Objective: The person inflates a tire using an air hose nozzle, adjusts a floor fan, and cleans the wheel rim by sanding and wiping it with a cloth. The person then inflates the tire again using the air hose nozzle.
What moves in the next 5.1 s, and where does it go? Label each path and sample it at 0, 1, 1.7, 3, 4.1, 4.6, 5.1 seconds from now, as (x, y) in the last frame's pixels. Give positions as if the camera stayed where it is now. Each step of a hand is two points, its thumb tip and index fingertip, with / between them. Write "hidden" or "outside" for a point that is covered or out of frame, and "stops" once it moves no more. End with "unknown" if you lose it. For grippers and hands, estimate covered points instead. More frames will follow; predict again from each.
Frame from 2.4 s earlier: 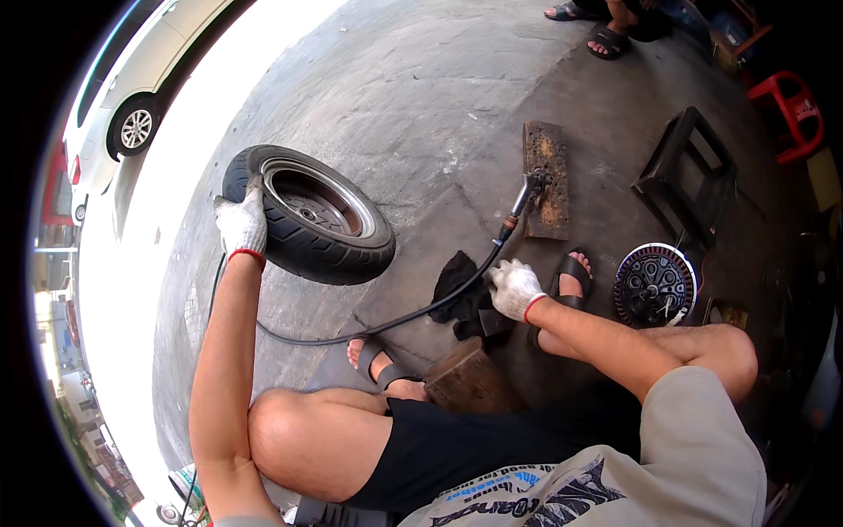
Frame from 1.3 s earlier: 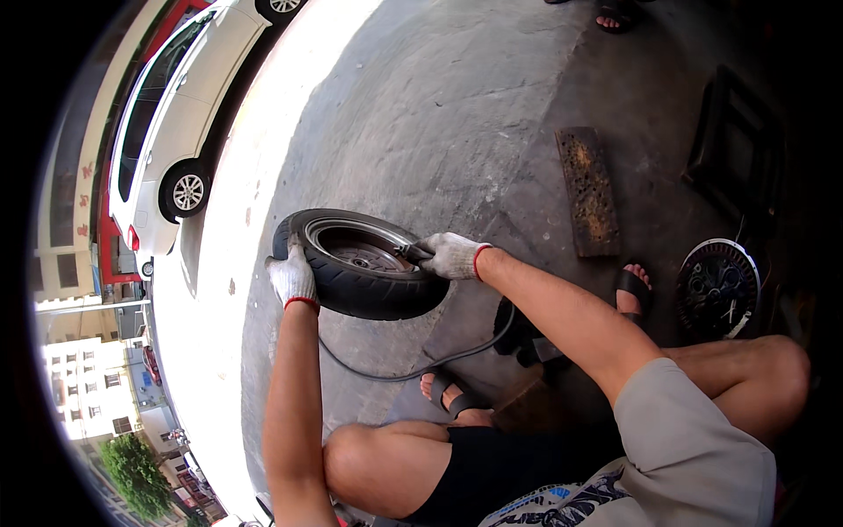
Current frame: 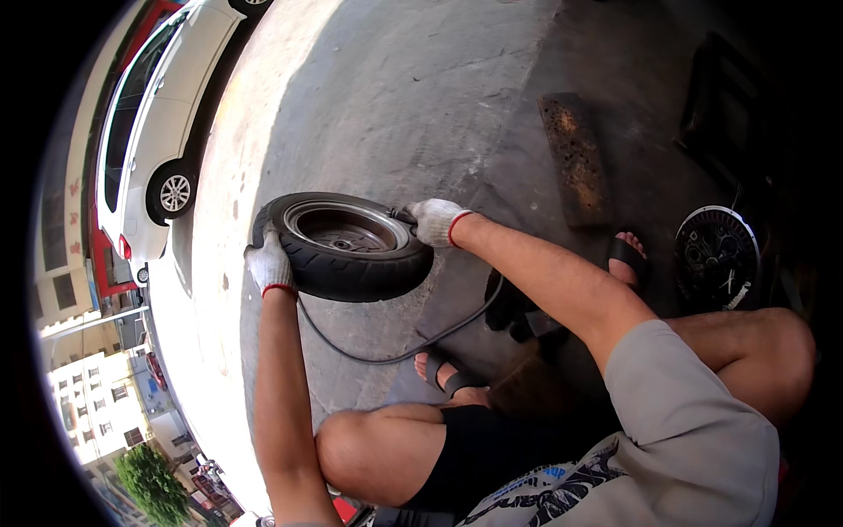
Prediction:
metal air hose nozzle: (407, 217) (398, 227) (403, 232) (415, 211) (398, 245) (446, 187) (498, 182)
left hand: (270, 222)/(253, 245) (275, 230)/(255, 254) (270, 232)/(253, 254) (271, 236)/(254, 256) (283, 230)/(255, 247) (288, 236)/(256, 247) (289, 234)/(255, 247)
right hand: (417, 227)/(411, 220) (408, 233)/(404, 228) (414, 240)/(411, 237) (424, 235)/(417, 228) (412, 246)/(406, 241) (456, 202)/(454, 191) (515, 301)/(515, 288)

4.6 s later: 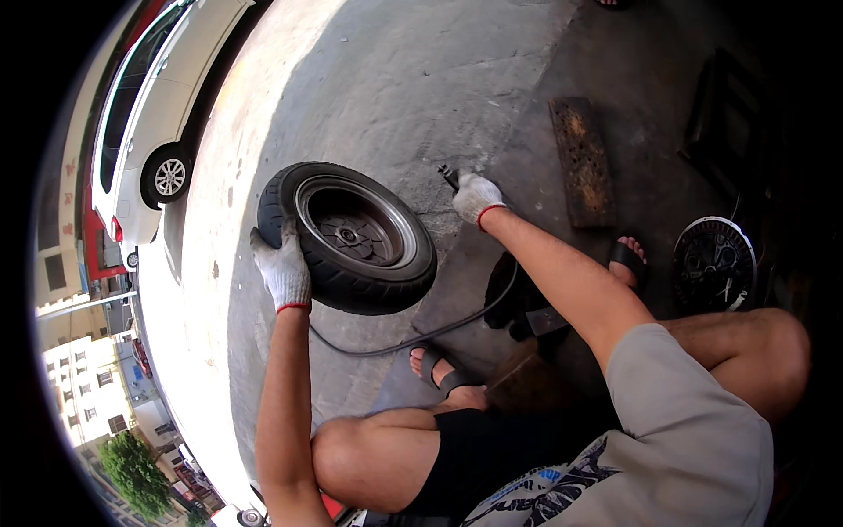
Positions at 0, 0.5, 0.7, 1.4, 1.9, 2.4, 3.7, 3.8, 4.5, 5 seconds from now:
scooter wheel with black tire: (348, 237) (346, 237) (341, 241) (330, 244) (320, 238) (318, 237) (315, 239) (315, 239) (316, 234) (324, 226)
metal air hose nozzle: (453, 180) (506, 175) stops
black cloth: (503, 292) (503, 292) (500, 290) (461, 247) (346, 180) (419, 161) (367, 192) (375, 174) (367, 185) (357, 177)
small gray sandpaper sheet: (543, 320) (543, 320) (537, 314) (517, 290) (520, 280) stops
left hand: (288, 218)/(253, 229) (290, 216)/(252, 229) (296, 215)/(256, 228) (296, 217)/(260, 230) (309, 221)/(261, 226) (311, 219)/(264, 223) (313, 226)/(264, 226) (312, 226)/(263, 226) (311, 219)/(265, 217) (306, 214)/(263, 210)
right hand: (461, 196)/(460, 185) (514, 299)/(515, 286) (519, 327)/(518, 304) (476, 222)/(479, 214) (382, 208)/(366, 197) (435, 161)/(435, 149) (394, 206)/(387, 191) (403, 172)/(405, 157) (401, 175)/(398, 160) (388, 198)/(379, 194)

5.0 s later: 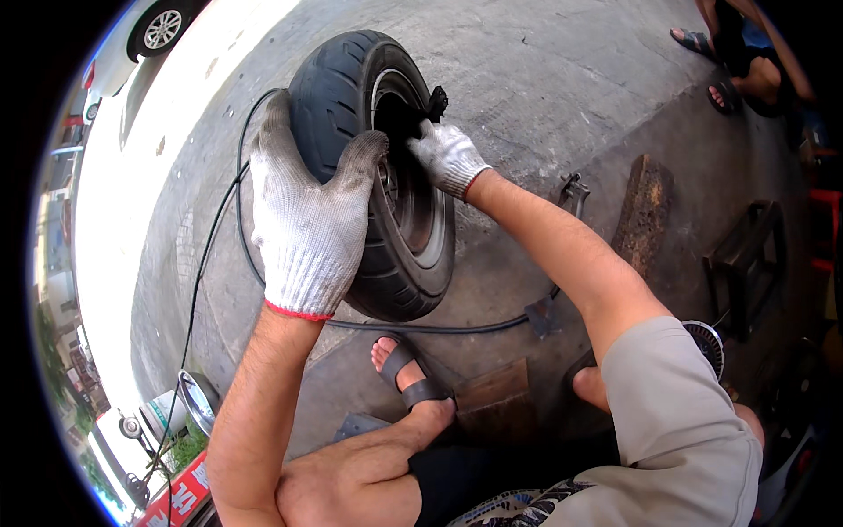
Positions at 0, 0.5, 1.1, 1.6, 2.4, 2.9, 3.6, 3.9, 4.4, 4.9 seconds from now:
scooter wheel with black tire: (375, 174) (373, 174) (369, 179) (381, 171) (379, 172) (381, 173) (371, 178) (379, 185) (387, 192) (402, 171)
black cloth: (419, 116) (482, 175) (418, 210) (425, 143) (423, 143) (435, 119) (432, 140) (419, 213) (461, 365) (461, 365)
left hand: (356, 142)/(279, 101) (362, 143)/(275, 107) (346, 144)/(272, 104) (356, 144)/(282, 100) (362, 146)/(287, 100) (380, 154)/(288, 105) (363, 169)/(280, 118) (372, 157)/(284, 107) (371, 130)/(289, 95) (379, 75)/(296, 62)
right hand: (423, 154)/(413, 144) (492, 178)/(483, 162) (424, 223)/(407, 214) (425, 180)/(407, 160) (421, 189)/(411, 168) (429, 157)/(413, 138) (434, 176)/(419, 157) (428, 240)/(413, 223) (473, 341)/(473, 324) (552, 201)/(574, 180)

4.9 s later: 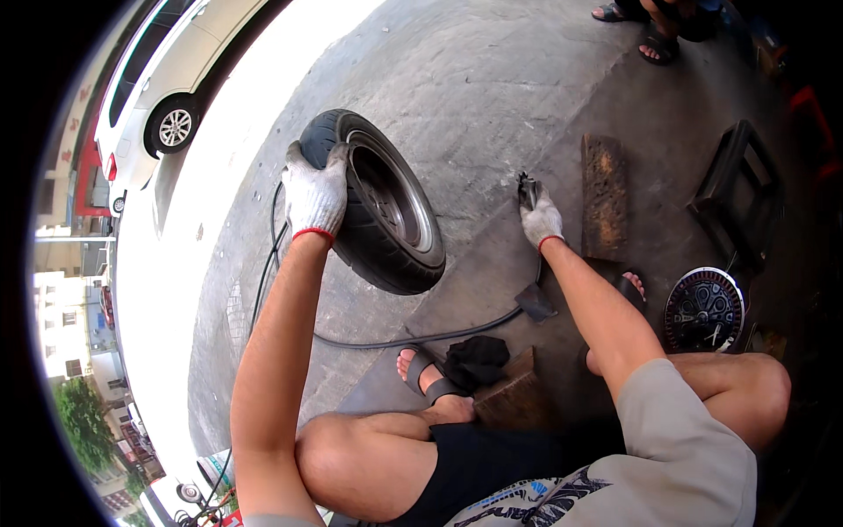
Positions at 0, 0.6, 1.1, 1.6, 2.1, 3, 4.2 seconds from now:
scooter wheel with black tire: (374, 202) (375, 197) (372, 199) (368, 202) (368, 203) (366, 209) (361, 216)
metal air hose nozzle: (529, 198) (448, 215) (434, 216) (433, 216) (429, 216) (431, 199) (467, 201)
left hand: (340, 145)/(293, 147) (333, 127)/(288, 132) (325, 129)/(283, 136) (318, 131)/(282, 139) (318, 134)/(280, 141) (312, 145)/(273, 152) (308, 159)/(266, 164)
right hand: (521, 203)/(537, 180) (446, 227)/(433, 206) (437, 224)/(431, 217) (439, 222)/(435, 216) (423, 224)/(421, 216) (433, 211)/(431, 199) (465, 210)/(469, 199)

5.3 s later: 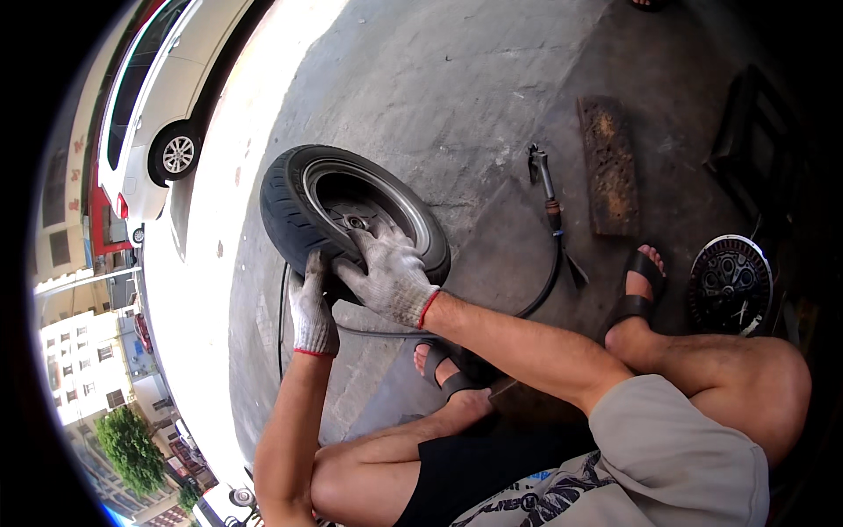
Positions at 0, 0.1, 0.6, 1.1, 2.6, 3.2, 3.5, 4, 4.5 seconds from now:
scooter wheel with black tire: (356, 224) (357, 231) (345, 222) (347, 223) (329, 223) (333, 221) stops
black cloth: (492, 352) (492, 352) (492, 352) (504, 341) (418, 168) (450, 232) (415, 173) (441, 243) (402, 178)
left hand: (319, 253)/(318, 246) (295, 247)/(304, 241) (310, 209)/(273, 212) (312, 198)/(276, 203) (321, 196)/(279, 199) (320, 210)/(277, 207) stops
right hand: (339, 269)/(360, 236) (329, 283)/(345, 237) (454, 277)/(444, 268) (500, 362)/(491, 358) (418, 171)/(411, 159) (456, 232)/(454, 228) (416, 179)/(404, 169) (450, 249)/(444, 245) (415, 203)/(392, 195)

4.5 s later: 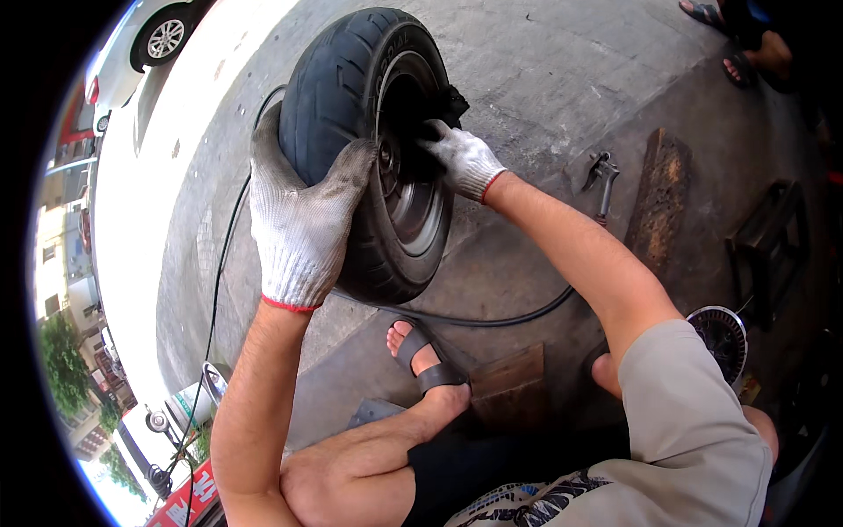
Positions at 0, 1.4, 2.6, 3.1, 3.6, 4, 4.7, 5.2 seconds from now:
black cloth: (432, 125) (413, 212) (482, 149) (417, 205) (382, 213) (460, 83) (387, 194) (414, 108)
left hand: (364, 148)/(281, 115) (343, 167)/(274, 133) (353, 160)/(278, 120) (334, 175)/(268, 136) (336, 188)/(266, 144) (336, 184)/(262, 143) (341, 181)/(273, 135) (337, 177)/(267, 137)
right hand: (442, 161)/(415, 142) (429, 232)/(405, 219) (499, 161)/(481, 147) (412, 230)/(395, 217) (384, 233)/(366, 216) (451, 113)/(433, 93) (365, 178)/(354, 174) (429, 132)/(404, 114)

